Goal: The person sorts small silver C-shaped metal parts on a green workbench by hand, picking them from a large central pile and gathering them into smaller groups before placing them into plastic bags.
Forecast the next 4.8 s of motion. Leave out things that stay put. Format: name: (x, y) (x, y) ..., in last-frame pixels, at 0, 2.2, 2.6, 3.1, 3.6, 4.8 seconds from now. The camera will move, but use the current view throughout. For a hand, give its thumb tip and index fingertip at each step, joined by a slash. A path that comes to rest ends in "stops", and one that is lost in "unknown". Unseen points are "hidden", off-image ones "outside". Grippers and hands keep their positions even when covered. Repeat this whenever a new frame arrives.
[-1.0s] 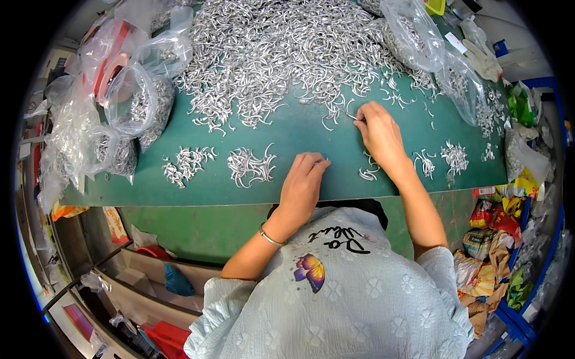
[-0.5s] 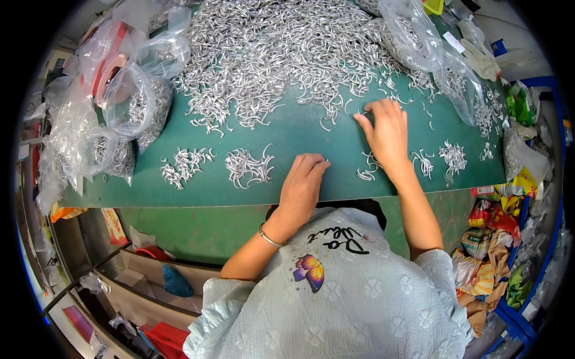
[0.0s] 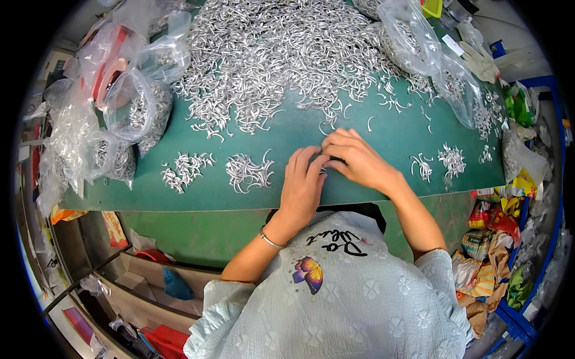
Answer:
left hand: (322, 173)/(328, 154) (322, 180)/(330, 169) (321, 180)/(329, 169) (321, 180)/(330, 169) (323, 174)/(326, 151) (322, 175)/(327, 151)
right hand: (330, 161)/(328, 156) (345, 101)/(347, 98) (362, 101)/(363, 100) (367, 102)/(368, 100) (328, 147)/(329, 144) (327, 133)/(332, 128)

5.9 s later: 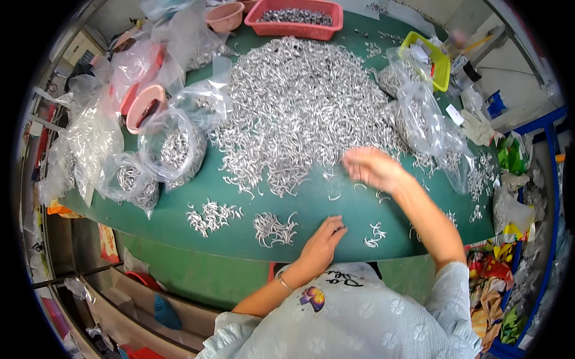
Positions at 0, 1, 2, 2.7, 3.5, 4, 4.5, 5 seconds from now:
left hand: (332, 240)/(345, 229) (324, 246)/(339, 235) (326, 246)/(338, 235) (324, 242)/(333, 232) stops
right hand: (350, 141)/(344, 144) (374, 183)/(377, 175) (354, 182)/(356, 175) (342, 201)/(344, 194) (356, 203)/(354, 196) (371, 211)/(369, 205) (377, 206)/(379, 201) (368, 199)/(371, 195)

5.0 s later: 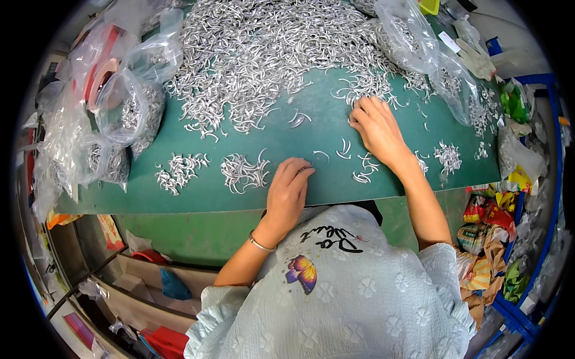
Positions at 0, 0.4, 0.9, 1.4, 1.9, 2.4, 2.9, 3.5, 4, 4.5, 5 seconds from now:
right hand: (353, 129)/(356, 124) (317, 120)/(320, 113) (345, 136)/(344, 129) (333, 107)/(333, 100) (337, 98)/(337, 88) (337, 112)/(339, 109) (338, 105)/(337, 99) (322, 131)/(326, 123) (323, 153)/(328, 144) (293, 142)/(299, 138) (274, 161)/(274, 152)

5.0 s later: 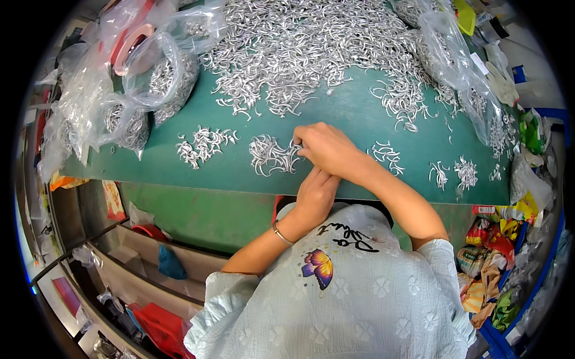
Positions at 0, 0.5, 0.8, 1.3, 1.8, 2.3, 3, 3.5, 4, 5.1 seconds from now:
bunch of short silver curved parts: (205, 145) (205, 145) (205, 145) (205, 145) (205, 145) (205, 145) (201, 148) (195, 155) (192, 187) (157, 108)
small handful of short silver parts: hidden (331, 168) (331, 166) (312, 208) hidden hidden hidden hidden hidden hidden
left hand: (338, 180)/(344, 169) (321, 198)/(324, 187) (320, 191)/(338, 196) (316, 187)/(328, 193) (203, 132)/(219, 137) (183, 137)/(183, 126) (173, 172)/(164, 161) (182, 189)/(173, 183) (189, 190)/(182, 178) (135, 106)/(142, 87)
right hand: (302, 149)/(303, 141) (346, 182)/(338, 151) (324, 187)/(321, 164) (326, 224)/(316, 219) (316, 213)/(313, 209) (249, 152)/(240, 129) (211, 144)/(206, 122) (198, 168)/(193, 133) (194, 181)/(192, 177) (158, 74)/(148, 89)

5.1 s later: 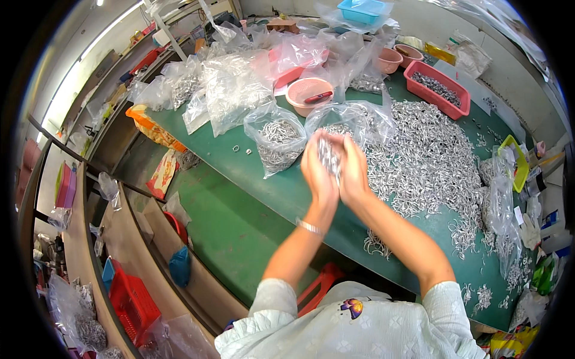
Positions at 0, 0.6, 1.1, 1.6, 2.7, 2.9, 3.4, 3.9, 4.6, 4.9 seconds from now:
bunch of long silver C-shaped parts: (377, 243) (377, 243) (378, 238) (368, 248) (338, 281) (278, 165) hidden hidden hidden hidden
left hand: (312, 141)/(321, 132) (327, 186)/(341, 178) (370, 241)/(369, 221) (363, 261)/(380, 280) (339, 268)/(343, 267) (270, 154)/(274, 146) (259, 117)/(241, 106) (240, 107)/(233, 97) (272, 131)/(266, 111) (405, 298)/(414, 296)
right hand: (347, 137)/(328, 139) (399, 189)/(387, 187) (382, 245)/(384, 227) (360, 265)/(356, 245) (384, 270)/(380, 268) (382, 270)/(379, 269) (382, 267)/(380, 265) (382, 269)/(380, 268) (443, 295)/(447, 291) (458, 310)/(470, 300)

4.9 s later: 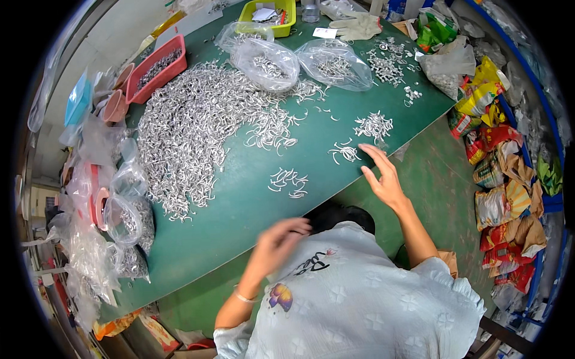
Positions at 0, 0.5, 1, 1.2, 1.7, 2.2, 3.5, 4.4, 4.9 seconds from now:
loose bunch of thin silver curved parts: (288, 182) (288, 182) (285, 189) (288, 197) (296, 216) (303, 235) hidden hidden hidden
small bunch of silver curved parts: (345, 152) (326, 161) (286, 190) (289, 198) (296, 217) (303, 236) hidden hidden hidden
dense bunch of tiny silver parts: (374, 127) (374, 127) (374, 127) (374, 127) (374, 127) (374, 127) (374, 127) (357, 133) (351, 145)
left hand: (291, 235)/(299, 223) (325, 203)/(341, 204) (295, 199)/(329, 198) (299, 199)/(328, 192) (310, 203)/(335, 200) (304, 215)/(321, 213) (232, 25)/(236, 29) (358, 201)/(369, 204) (354, 181)/(372, 184)
right hand: (363, 167)/(361, 147) (315, 181)/(313, 155) (292, 210)/(270, 185) (305, 222)/(282, 205) (316, 245)/(308, 237) (349, 164)/(346, 160) (340, 163)/(337, 156) (350, 145)/(351, 120) (346, 162)/(341, 136)

